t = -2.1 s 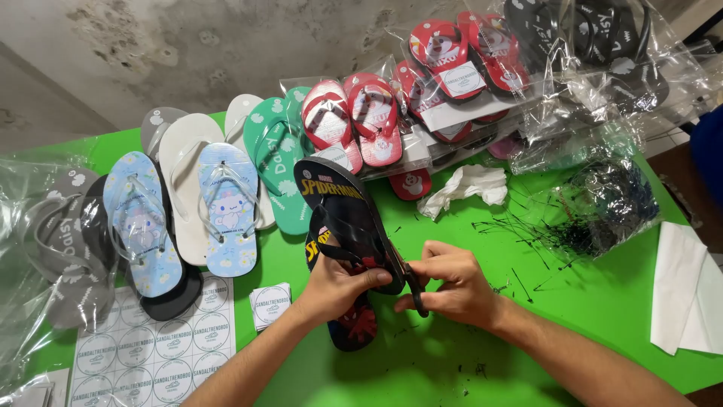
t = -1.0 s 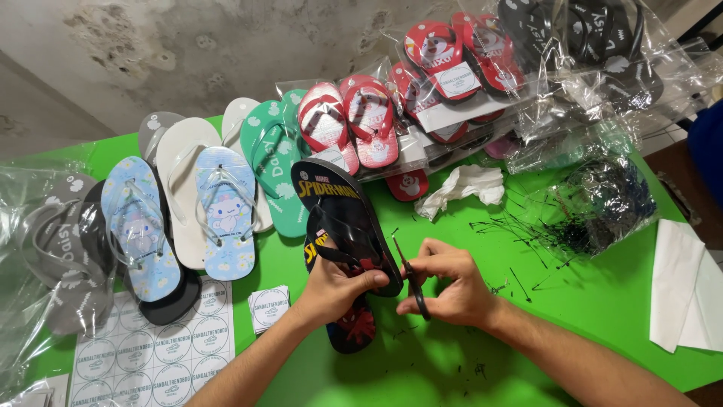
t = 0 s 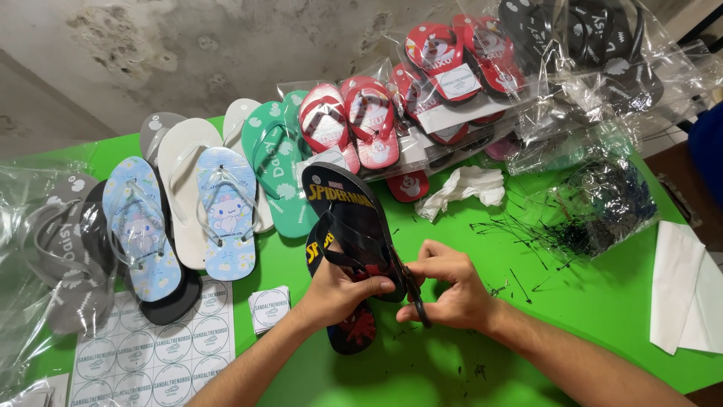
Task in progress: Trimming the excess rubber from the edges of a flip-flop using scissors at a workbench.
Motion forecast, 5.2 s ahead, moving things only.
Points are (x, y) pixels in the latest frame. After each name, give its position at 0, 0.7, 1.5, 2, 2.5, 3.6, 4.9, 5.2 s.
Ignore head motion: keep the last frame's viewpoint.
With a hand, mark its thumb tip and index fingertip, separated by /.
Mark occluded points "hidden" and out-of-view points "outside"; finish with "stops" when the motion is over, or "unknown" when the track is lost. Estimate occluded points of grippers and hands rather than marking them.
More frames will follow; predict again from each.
black Spider-Man flip-flop: (355, 228) (354, 229) (354, 228) (358, 231) (355, 227) (355, 230) (392, 256) (396, 260)
black-handled scissors: (411, 285) (412, 285) (413, 283) (413, 284) (413, 280) (411, 286) (459, 219) (454, 217)
left hand: (399, 283)/(387, 261) (395, 280)/(386, 262) (396, 280)/(387, 262) (399, 286)/(394, 266) (393, 279)/(382, 263) (395, 280)/(385, 262) (377, 283)/(390, 224) (374, 268)/(374, 209)
right hand: (395, 316)/(394, 278) (395, 318)/(393, 278) (397, 315)/(397, 278) (398, 317)/(396, 285) (401, 315)/(398, 278) (397, 322)/(392, 280) (426, 235)/(433, 226) (426, 233)/(429, 223)

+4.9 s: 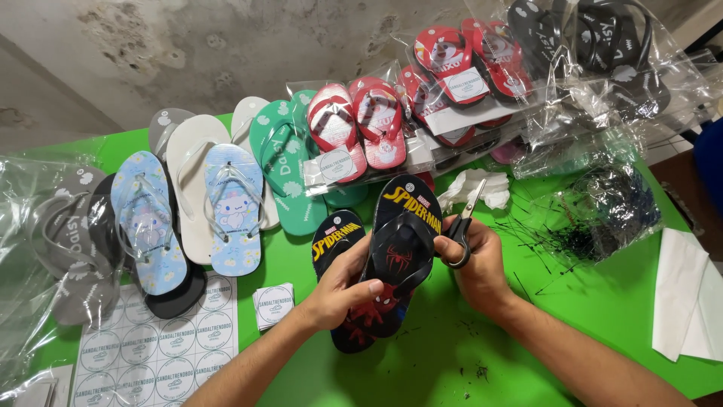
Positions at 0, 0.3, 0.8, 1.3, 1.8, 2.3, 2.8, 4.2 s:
black Spider-Man flip-flop: (398, 256) (401, 259) (396, 307) (350, 265) (357, 224) (361, 223) (366, 289) (318, 227)
black-handled scissors: (464, 220) (459, 218) (444, 235) (438, 244) (431, 246) (433, 252) (449, 225) (409, 274)
left hand: (383, 281)/(396, 223) (379, 266)/(380, 208) (394, 265)/(399, 249) (390, 277)/(408, 260) (384, 257)/(382, 255) (377, 256)/(364, 215) (391, 267)/(367, 236) (338, 266)/(356, 220)
right hand: (431, 235)/(438, 226) (431, 233)/(434, 224) (423, 264)/(425, 251) (421, 277)/(415, 257) (414, 275)/(416, 270) (409, 283)/(414, 268) (433, 245)/(422, 235) (398, 285)/(402, 251)

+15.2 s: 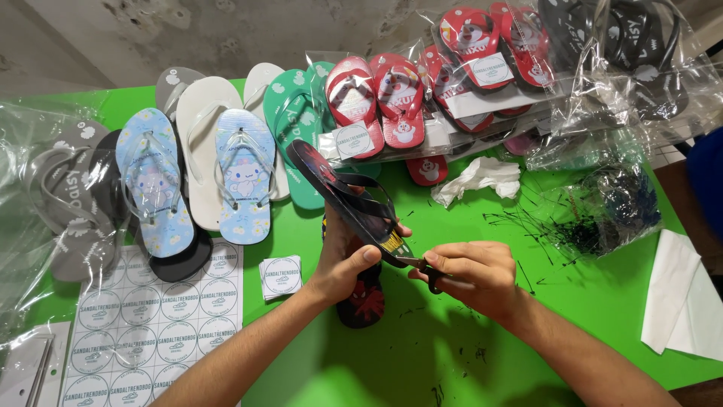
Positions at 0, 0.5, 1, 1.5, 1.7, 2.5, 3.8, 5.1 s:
right hand: (424, 267)/(423, 258) (413, 278)/(420, 258) (423, 275)/(423, 262) (416, 276)/(422, 256) stops

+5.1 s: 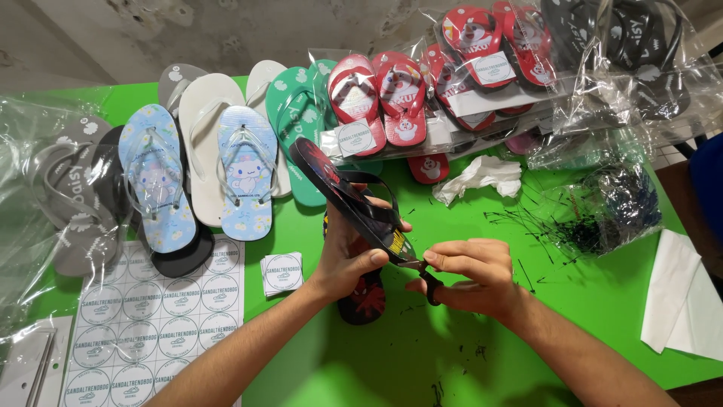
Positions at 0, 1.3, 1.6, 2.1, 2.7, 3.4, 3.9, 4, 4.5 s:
left hand: (386, 257)/(361, 186) (391, 260)/(359, 187) (390, 257)/(360, 185) (390, 256)/(359, 186) (399, 265)/(365, 189) (396, 260)/(359, 187) (401, 268)/(365, 190) (401, 267)/(365, 189) (399, 262)/(359, 188)

